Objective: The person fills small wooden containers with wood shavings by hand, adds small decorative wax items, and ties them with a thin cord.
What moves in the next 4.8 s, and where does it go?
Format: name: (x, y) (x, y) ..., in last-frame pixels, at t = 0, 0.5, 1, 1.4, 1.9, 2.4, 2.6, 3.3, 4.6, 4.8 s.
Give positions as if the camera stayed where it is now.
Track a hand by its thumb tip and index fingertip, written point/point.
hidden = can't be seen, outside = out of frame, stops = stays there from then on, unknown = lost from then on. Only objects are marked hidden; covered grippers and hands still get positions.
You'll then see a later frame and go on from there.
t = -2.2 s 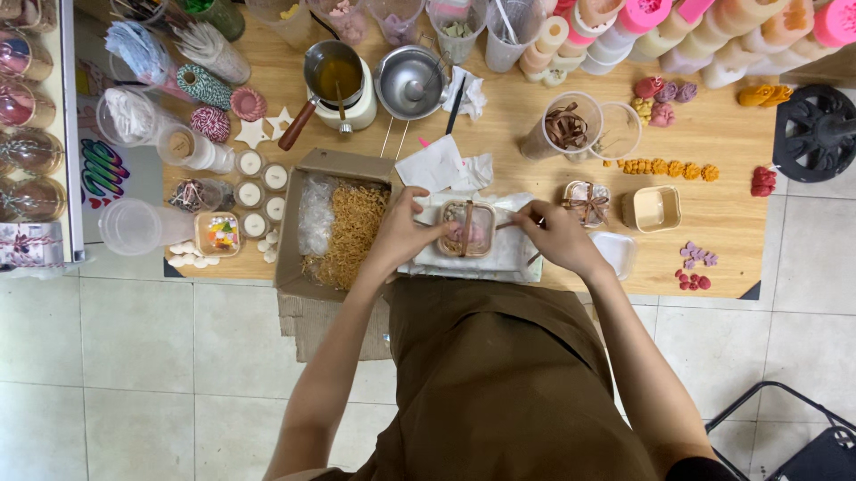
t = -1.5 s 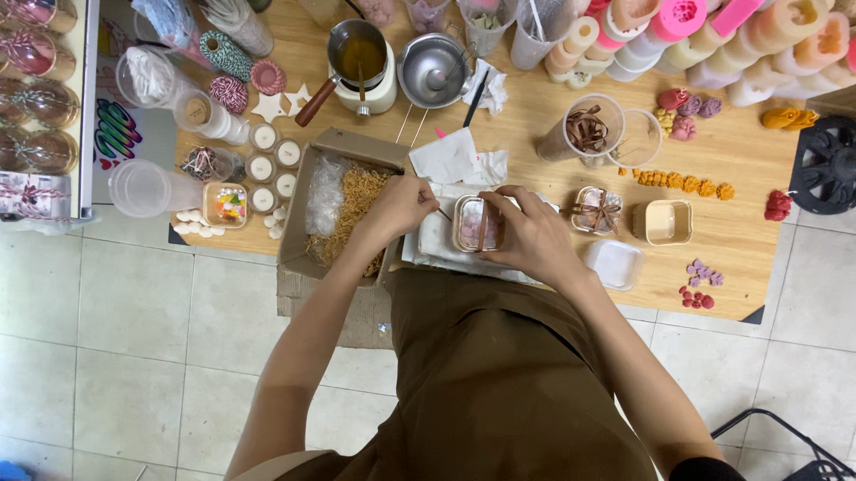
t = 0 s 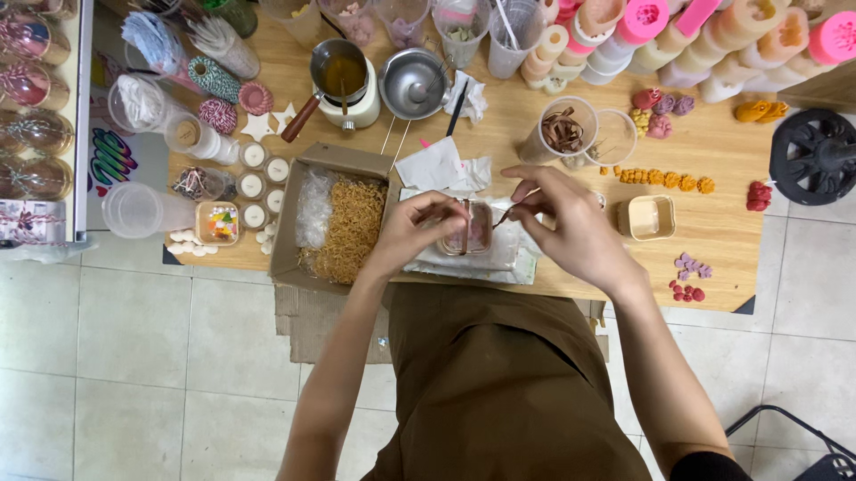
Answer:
thin brown ribbon: (471, 224) (476, 211) (484, 205) (476, 217) (482, 222) (484, 236) (484, 237) (483, 232) (495, 222) (494, 222)
left hand: (461, 225)/(463, 216) (486, 220)/(489, 213) (472, 210)/(472, 206) (468, 230)/(462, 225) (472, 241)/(469, 241) (476, 272)/(469, 273) (478, 268)/(468, 267) (471, 252)/(468, 252) (501, 234)/(503, 230) (488, 222)/(491, 214)
right hand: (522, 216)/(508, 173) (494, 204)/(484, 174) (504, 215)/(500, 204) (502, 213)/(492, 199) (495, 206)/(487, 206) (495, 179)/(491, 184) (491, 186)/(489, 190) (503, 228)/(499, 217) (503, 218)/(513, 213) (504, 217)/(509, 214)

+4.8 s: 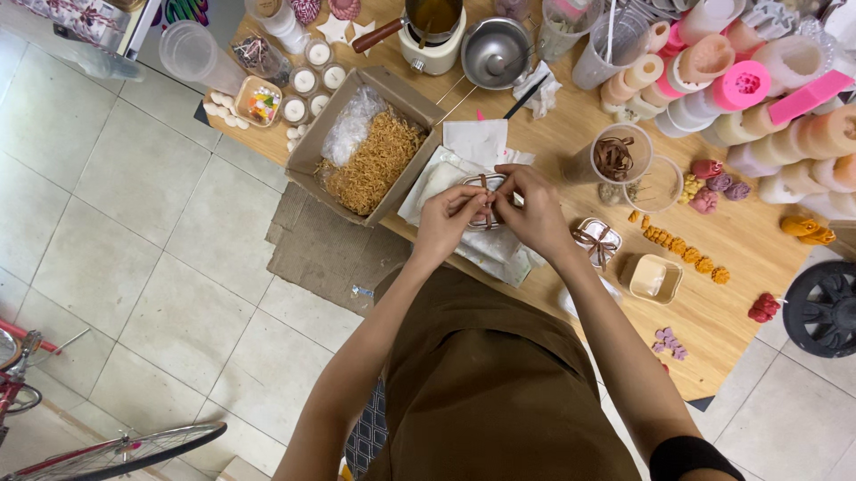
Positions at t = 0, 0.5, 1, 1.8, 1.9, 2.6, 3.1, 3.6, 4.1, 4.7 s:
right hand: (499, 196)/(505, 195) (506, 208)/(502, 196) (503, 197)/(500, 182) (501, 197)/(495, 179) (500, 203)/(492, 179) (496, 201)/(497, 180) (492, 201)/(489, 185) (493, 207)/(482, 187) (494, 198)/(499, 189) (496, 191)/(498, 186)

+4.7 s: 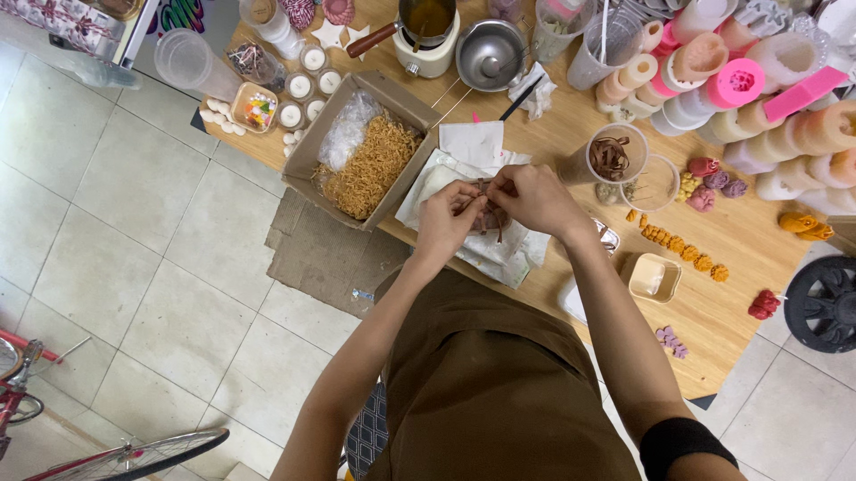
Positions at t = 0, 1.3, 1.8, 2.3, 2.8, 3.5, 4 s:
right hand: (494, 192)/(496, 188) (491, 213)/(488, 197) (496, 214)/(494, 200) (495, 215)/(493, 203) (495, 217)/(498, 204) (504, 201)/(502, 189) (502, 208)/(501, 198)

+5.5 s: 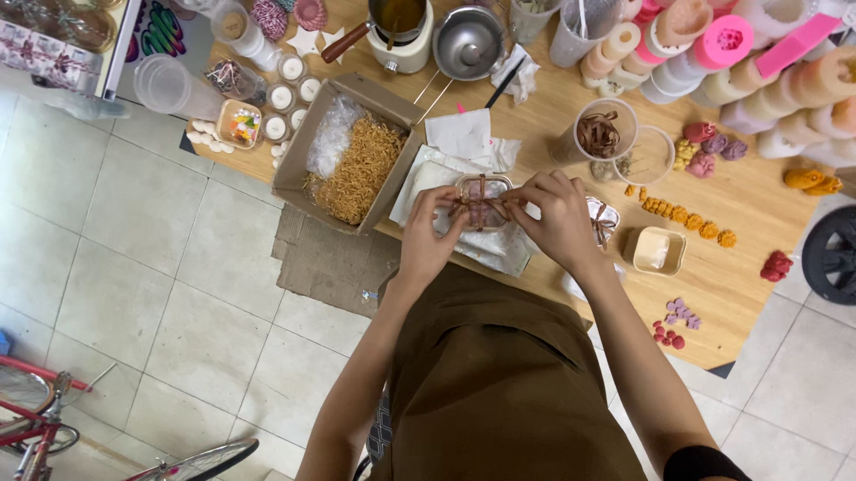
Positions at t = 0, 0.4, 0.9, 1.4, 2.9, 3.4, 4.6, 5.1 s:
small lidded box with pink wax pieces: (483, 202) (483, 202) (483, 202) (483, 202) (483, 202) (473, 194) (740, 296) (746, 289)
thin brown ribbon: (481, 202) (474, 198) (471, 194) (472, 187) (469, 186) (470, 184) (763, 299) (759, 290)
left hand: (465, 216)/(453, 190) (451, 207)/(448, 191) (445, 194)/(446, 178) (446, 231)/(453, 224) (450, 208)/(441, 199) (458, 228)/(434, 186) (652, 277)/(654, 242) (663, 276)/(656, 245)
right hand: (510, 209)/(508, 199) (500, 207)/(498, 189) (493, 210)/(493, 193) (494, 210)/(503, 199) (497, 213)/(504, 202) (476, 230)/(488, 153) (736, 322)/(781, 284) (735, 317)/(778, 266)

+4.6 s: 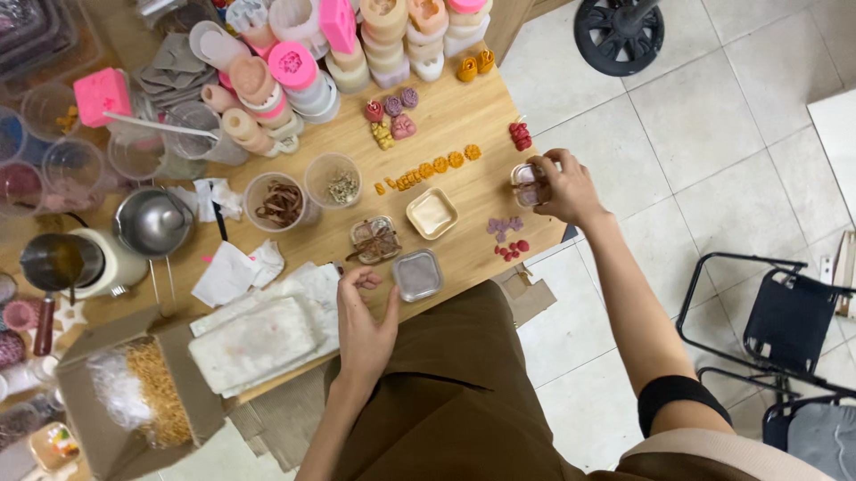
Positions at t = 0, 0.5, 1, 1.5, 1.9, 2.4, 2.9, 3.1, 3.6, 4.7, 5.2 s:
small lidded box with brown bow: (376, 240) (376, 240) (388, 233) (398, 231) (449, 203) (477, 193) (495, 183) (502, 178) stops
stack of empty tan containers: (432, 214) (432, 214) (440, 213) (552, 212) (570, 217) (574, 216) (493, 196) (417, 207) (399, 210) stops
single open tan container: (432, 214) (432, 214) (440, 212) (555, 211) (574, 217) (578, 216) (493, 196) (417, 207) (393, 208) (285, 326) (285, 326)
left hand: (396, 290)/(368, 268) (408, 276)/(382, 260) (392, 247)/(365, 231) (396, 233)/(377, 225) (446, 209)/(430, 203) (474, 201)/(459, 197) (442, 240)/(431, 226) (409, 285)/(395, 272) (341, 334)/(330, 319) outside/(84, 476) outside/(95, 468)
right hand: (539, 210)/(533, 160) (538, 205)/(520, 149) (455, 207)/(458, 195) (568, 220)/(570, 209) (585, 229)/(586, 221) (588, 226)/(590, 221) (508, 203)/(512, 194) (435, 208)/(446, 190) (401, 204)/(413, 198) (196, 388)/(162, 403) (186, 398)/(156, 398)

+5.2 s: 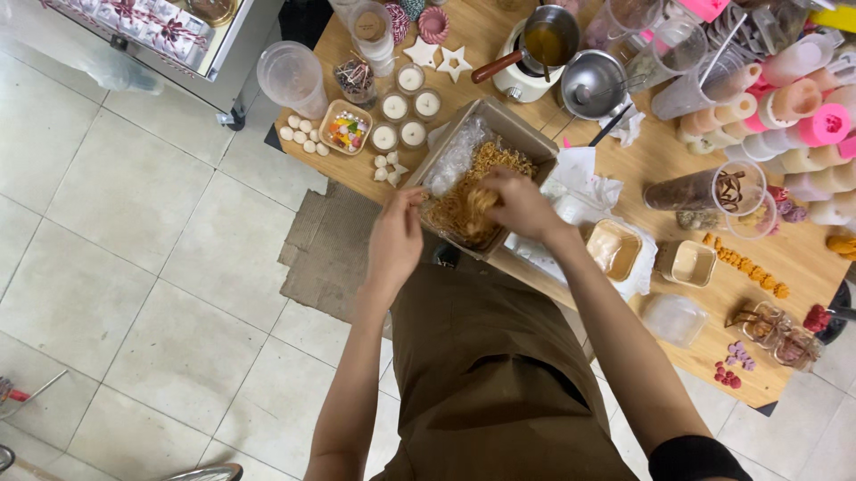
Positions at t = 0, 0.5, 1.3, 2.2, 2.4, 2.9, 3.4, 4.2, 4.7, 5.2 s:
single open tan container: (611, 250) (611, 250) (611, 250) (611, 250) (611, 250) (611, 250) (611, 250) (632, 255) (619, 254) (616, 249)
clump of wood shavings: (481, 199) (533, 171) (666, 241) (671, 246) (668, 244) (654, 255) (637, 250) (651, 254) (637, 254) (632, 243)
left hand: (414, 212)/(416, 186) (484, 190)/(489, 151) (672, 205)/(695, 198) (612, 212)/(608, 208) (625, 240)/(610, 224) (637, 260)/(633, 252) (629, 251)/(628, 233) (622, 278)/(631, 253) (616, 286)/(625, 252) (607, 300)/(617, 262)
right hand: (489, 213)/(472, 188) (567, 152)/(529, 145) (699, 225)/(715, 187) (677, 252)/(682, 247) (676, 252)/(683, 248) (689, 265)/(679, 251) (651, 264)/(650, 254) (668, 262)/(682, 247) (647, 267)/(662, 247) (639, 270)/(649, 250)

